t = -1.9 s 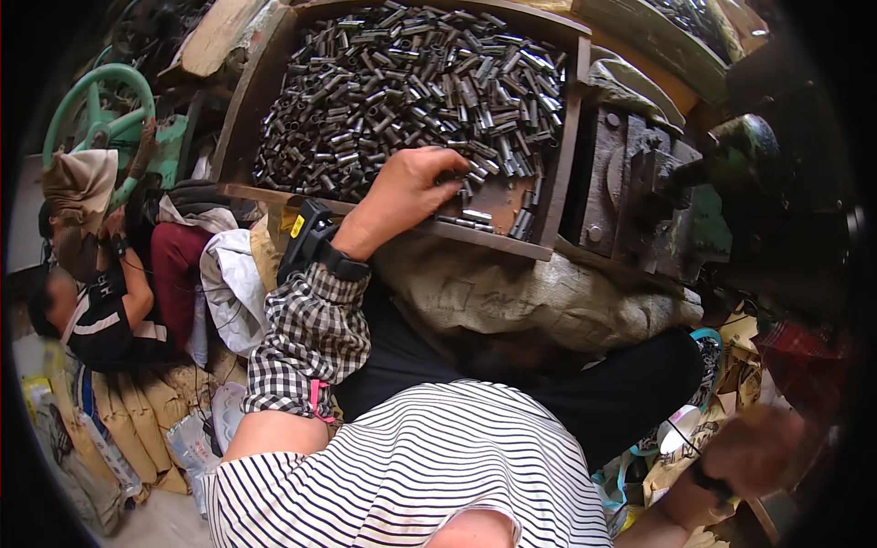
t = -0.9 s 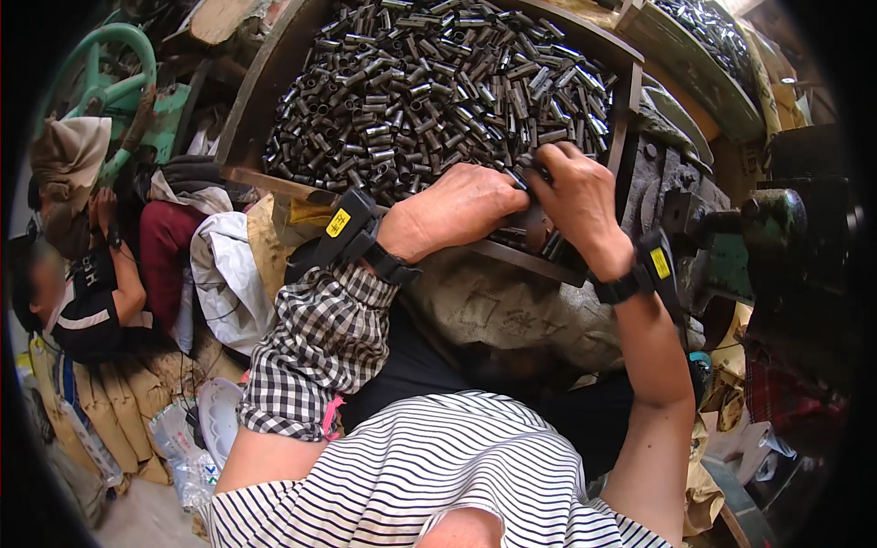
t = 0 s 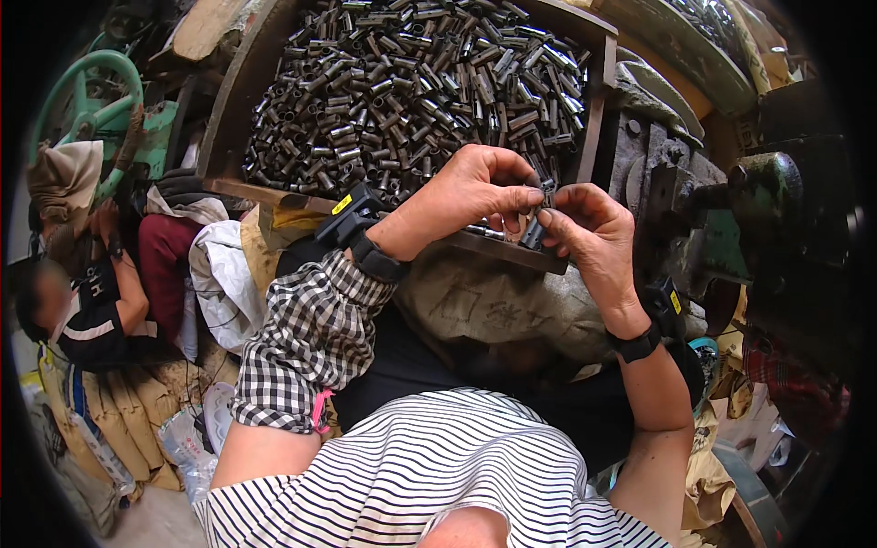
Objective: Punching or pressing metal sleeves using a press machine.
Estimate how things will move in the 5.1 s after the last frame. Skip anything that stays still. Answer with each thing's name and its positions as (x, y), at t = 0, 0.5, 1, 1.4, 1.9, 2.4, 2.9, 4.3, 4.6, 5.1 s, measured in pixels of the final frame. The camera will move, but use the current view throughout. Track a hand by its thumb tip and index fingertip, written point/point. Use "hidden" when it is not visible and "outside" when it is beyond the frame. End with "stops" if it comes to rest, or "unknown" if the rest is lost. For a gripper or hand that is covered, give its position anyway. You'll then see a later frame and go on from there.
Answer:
dark metal sleeve: (547, 200) (552, 200) (567, 196) (562, 207) (560, 201) (559, 196) (560, 198) (553, 228) (542, 241) (479, 141)
shiny metal sleeve: hidden hidden hidden hidden (536, 197) (542, 188) (544, 190) (542, 226) (535, 241) hidden
left hand: (542, 198)/(539, 191) (541, 193)/(542, 187) (541, 183)/(539, 186) (539, 183)/(533, 172) (534, 208)/(537, 190) (535, 189)/(545, 183) (536, 179)/(544, 183) (545, 226)/(546, 214) (542, 261)/(548, 230) (470, 150)/(483, 138)
right hand: (547, 213)/(553, 204) (552, 212)/(555, 205) (571, 201)/(569, 186) (571, 202)/(577, 190) (580, 195)/(579, 190) (577, 195)/(576, 191) (581, 195)/(578, 189) (574, 213)/(573, 205) (560, 232)/(556, 213) (539, 198)/(533, 190)

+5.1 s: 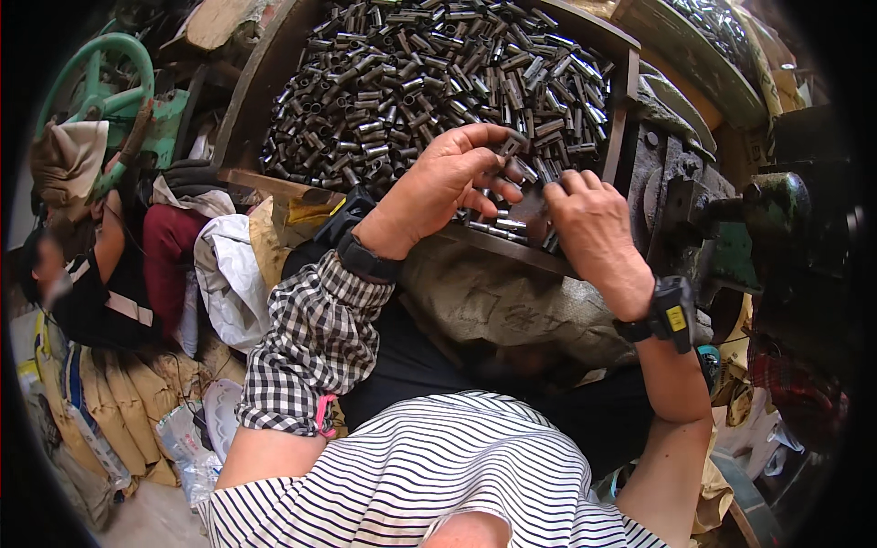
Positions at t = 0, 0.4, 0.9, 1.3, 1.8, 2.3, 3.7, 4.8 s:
green press handwheel with red plaid cloth: (798, 390) (798, 390) (798, 390) (798, 390) (798, 390) (798, 390) (798, 390) (815, 365)
dark metal sleeve: (511, 145) (522, 154) (536, 165) (547, 174) (544, 168) (543, 169) (557, 210) hidden
shiny metal sleeve: hidden hidden (582, 205) (580, 201) (576, 198) (575, 199) (579, 229) (548, 234)
left hand: (502, 154)/(514, 143) (510, 202)/(515, 191) (505, 195)/(508, 188) (556, 190)/(556, 193) (560, 183)/(565, 182) (561, 183)/(564, 186) (575, 224)/(572, 224) (535, 231)/(535, 222)
right hand: (563, 206)/(559, 197) (570, 205)/(565, 194) (573, 214)/(581, 199) (598, 199)/(596, 194) (600, 197)/(597, 193) (603, 198)/(600, 195) (599, 219)/(596, 213) (796, 410)/(808, 401)

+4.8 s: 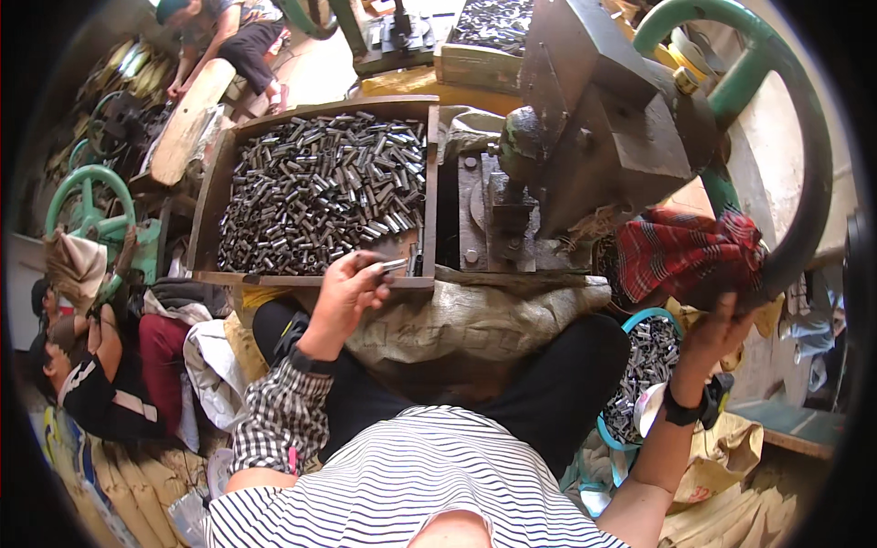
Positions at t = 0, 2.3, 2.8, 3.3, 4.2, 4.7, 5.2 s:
green press handwheel with red plaid cloth: (713, 233) hidden (700, 260) (672, 257) stops
shiny metal sleeve: (392, 264) (486, 199) (481, 201) hidden hidden hidden hidden
left hand: (379, 265)/(382, 260) (476, 198)/(485, 192) (482, 199)/(481, 197) (362, 242)/(362, 229) (371, 265)/(369, 254) (393, 246)/(395, 239) (399, 243)/(405, 245)

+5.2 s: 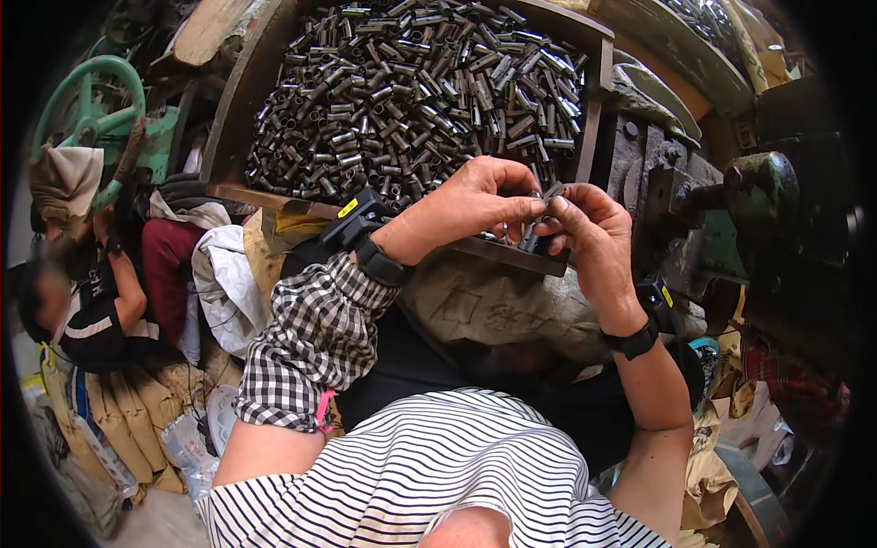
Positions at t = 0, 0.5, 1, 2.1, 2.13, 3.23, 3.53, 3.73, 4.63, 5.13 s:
small metal sleeve: (536, 203) (538, 196) (543, 186) (533, 188) (534, 188) (493, 163) (477, 181) (482, 180) (506, 177) (508, 171)
left hand: (542, 208)/(541, 208) (544, 200)/(545, 203) (547, 191)/(545, 195) (531, 183)/(540, 181) (531, 182)/(539, 181) (487, 167)/(503, 157) (483, 196)/(484, 178) (487, 212)/(482, 197) (526, 190)/(527, 193) (524, 184)/(533, 183)
right hand: (561, 201)/(551, 198) (562, 200)/(556, 195) (546, 214)/(541, 210) (580, 196)/(567, 195) (579, 196)/(567, 195) (535, 213)/(542, 202) (528, 222)/(534, 221) (530, 219)/(542, 213) (557, 207)/(549, 202) (563, 200)/(558, 199)

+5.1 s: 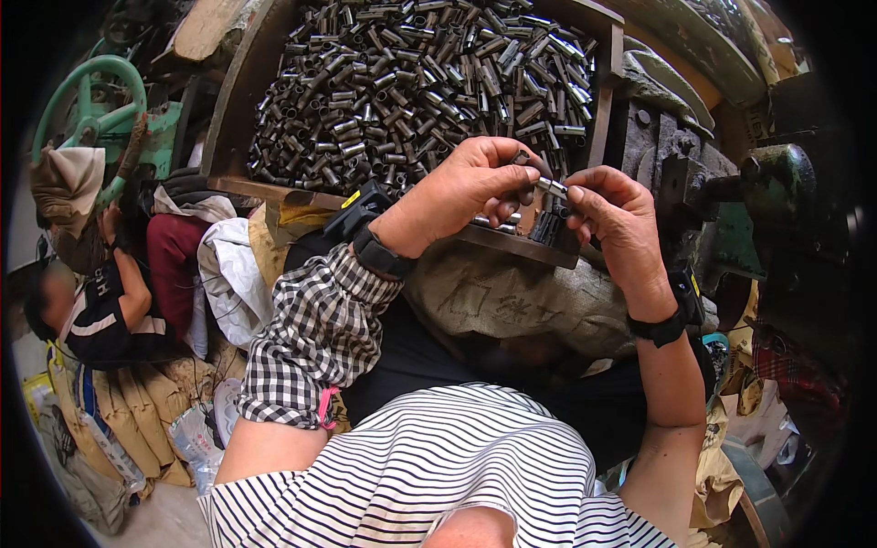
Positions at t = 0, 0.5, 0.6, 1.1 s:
small metal sleeve: (519, 159) (536, 175) (540, 196) (513, 161)
shiny metal sleeve: (552, 186) (561, 192) (558, 209) (601, 208)
left hand: (535, 173)/(545, 172) (551, 196)/(556, 187) (554, 212)/(560, 203) (529, 178)/(538, 173)
right hand: (576, 190)/(571, 188) (578, 192)/(576, 191) (579, 202)/(578, 197) (612, 235)/(623, 201)

